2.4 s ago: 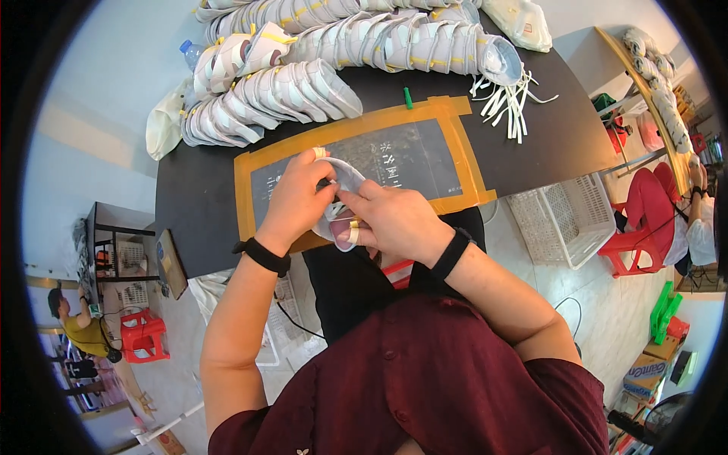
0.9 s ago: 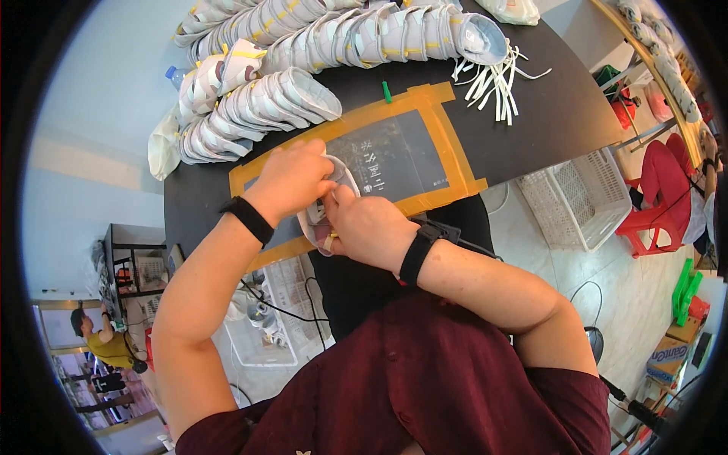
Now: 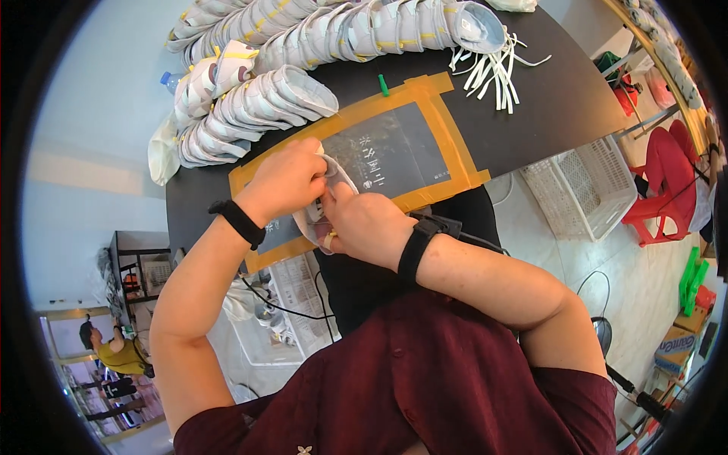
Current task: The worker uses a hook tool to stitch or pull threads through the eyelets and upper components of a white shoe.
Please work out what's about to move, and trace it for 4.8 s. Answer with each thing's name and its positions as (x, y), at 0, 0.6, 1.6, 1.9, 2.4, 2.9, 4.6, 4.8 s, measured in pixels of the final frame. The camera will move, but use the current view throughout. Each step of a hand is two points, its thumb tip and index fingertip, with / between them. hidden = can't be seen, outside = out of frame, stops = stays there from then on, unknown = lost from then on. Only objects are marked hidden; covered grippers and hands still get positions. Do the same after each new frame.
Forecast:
white shoe upper with mauve patch: (320, 207) (314, 208) (311, 210) (308, 213) (308, 212) (305, 210) (322, 229) (318, 217)
wooden-handled hook tool: hidden hidden hidden hidden hidden hidden (295, 135) (323, 184)
left hand: (320, 180)/(312, 178) (315, 189)/(308, 186) (307, 189)/(300, 190) (305, 190)/(297, 191) (309, 190)/(301, 190) (304, 186)/(297, 185) (310, 196)/(307, 182) (302, 193)/(301, 188)
right hand: (329, 240)/(336, 198) (325, 239)/(334, 202) (328, 242)/(330, 200) (327, 240)/(320, 193) (333, 244)/(328, 207) (325, 239)/(328, 211) (295, 160)/(297, 137) (342, 210)/(336, 185)

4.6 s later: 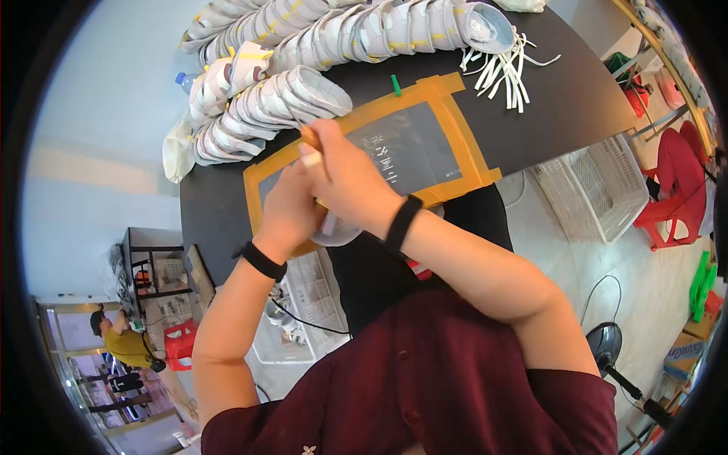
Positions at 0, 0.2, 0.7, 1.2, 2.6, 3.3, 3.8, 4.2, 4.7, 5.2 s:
white shoe upper with mauve patch: (334, 227) (330, 215) (327, 211) (318, 210) (315, 216) (314, 216) (308, 216) (313, 217) (311, 220) (307, 219)
wooden-handled hook tool: (307, 134) (335, 182) (333, 191) (324, 193) hidden hidden hidden hidden hidden hidden
left hand: (322, 195)/(319, 181) (314, 192)/(313, 187) (320, 190)/(306, 193) (312, 185)/(302, 187) (301, 194)/(301, 195) (302, 194)/(302, 197) (301, 193)/(300, 197) (301, 195)/(299, 198) (298, 201)/(297, 203) (298, 201)/(301, 201)
right hand: (306, 158)/(309, 136) (354, 208)/(348, 183) (347, 223)/(350, 202) (342, 219)/(344, 200) (342, 227)/(339, 207) (340, 231)/(338, 209) (330, 223)/(329, 205) (336, 226)/(336, 209) (336, 228)/(331, 208) (328, 219)/(326, 209)

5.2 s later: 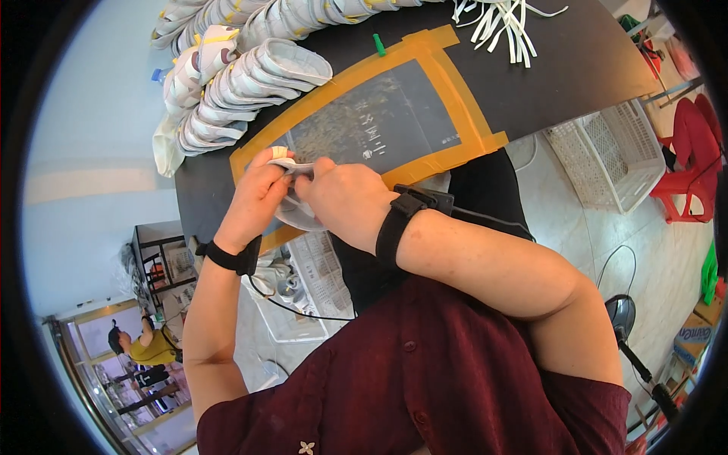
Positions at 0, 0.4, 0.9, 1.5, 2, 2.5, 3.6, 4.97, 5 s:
white shoe upper with mauve patch: (296, 200) (299, 200) (301, 199) (293, 202) (298, 202) (293, 206) (327, 205) (337, 199) (336, 198)
wooden-handled hook tool: hidden hidden hidden hidden hidden hidden (285, 159) (336, 162) (337, 161)
left hand: (285, 181)/(289, 181) (288, 180)/(290, 177) (289, 180)/(283, 186) (285, 183)/(284, 189) (286, 183)/(283, 190) (286, 184)/(285, 189) (307, 213)/(310, 196) (319, 199)/(317, 180) (317, 198)/(316, 182)
right hand: (318, 199)/(315, 188) (327, 202)/(322, 186) (328, 199)/(319, 186) (318, 198)/(319, 186) (326, 203)/(322, 190) (318, 209)/(316, 187) (309, 174)/(299, 148) (343, 178)/(347, 166) (342, 177)/(346, 166)

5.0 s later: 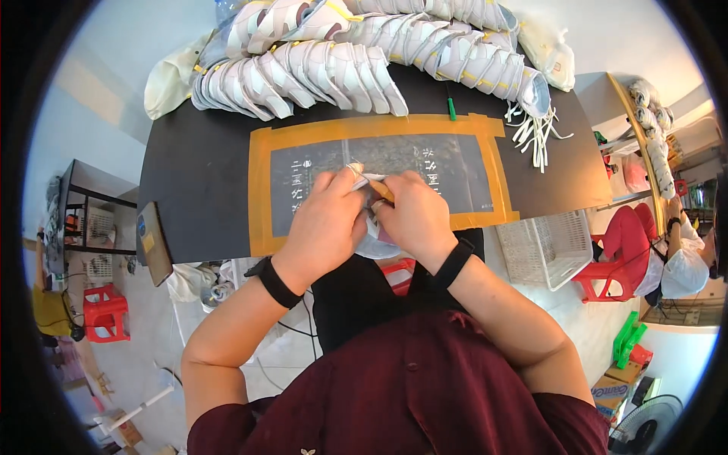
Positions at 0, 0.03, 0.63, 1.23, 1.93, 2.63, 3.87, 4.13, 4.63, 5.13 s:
wooden-handled hook tool: (379, 188) (379, 188) (378, 190) (373, 189) (401, 154) (381, 193) (377, 207) (373, 205) (374, 205) hidden
left hand: (358, 216)/(365, 198) (358, 215)/(364, 199) (349, 220)/(360, 197) (349, 225)/(357, 202) (342, 221)/(352, 203) (353, 216)/(354, 199) (355, 197)/(351, 189) (349, 197)/(347, 193) (347, 199)/(345, 195) (355, 199)/(364, 192)
right hand: (381, 204)/(386, 195) (380, 204)/(385, 195) (377, 206)/(385, 198) (378, 205)/(385, 196) (393, 167)/(395, 159) (384, 210)/(379, 184) (394, 234)/(399, 218) (388, 236)/(392, 219) (390, 232)/(393, 213) (384, 233)/(389, 209)

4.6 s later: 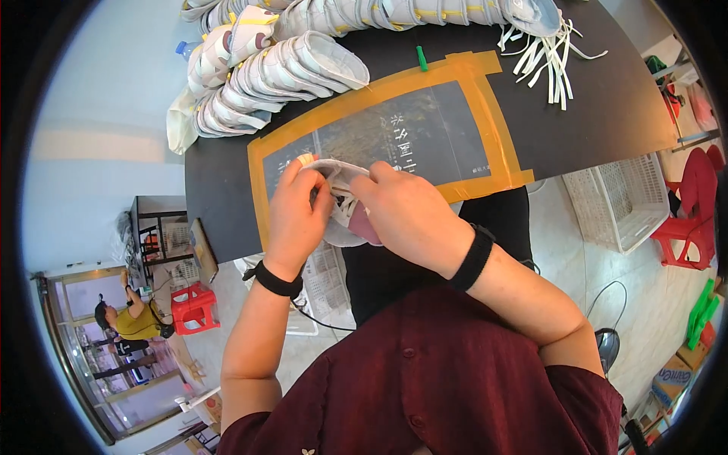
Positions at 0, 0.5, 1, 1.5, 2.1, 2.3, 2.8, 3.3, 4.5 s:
white shoe upper with mauve patch: (346, 205) (348, 208) (337, 210) (337, 209) (334, 212) (335, 209) (336, 214) (338, 218) (349, 193)
wooden-handled hook tool: (344, 192) hidden hidden hidden hidden hidden hidden hidden (364, 216)
left hand: (326, 189)/(321, 186) (329, 188)/(335, 180) (305, 195)/(313, 190) (317, 197)/(328, 181) (320, 195)/(328, 187) (300, 202)/(325, 187) (296, 212)/(324, 189) (308, 213)/(329, 193) (323, 193)/(337, 170)
right hand: (367, 217)/(367, 196) (364, 218)/(365, 192) (365, 216)/(360, 190) (363, 217)/(359, 193) (364, 218)/(355, 191) (366, 218)/(358, 191) (366, 212)/(358, 190) (355, 202)/(349, 188) (386, 217)/(365, 209)

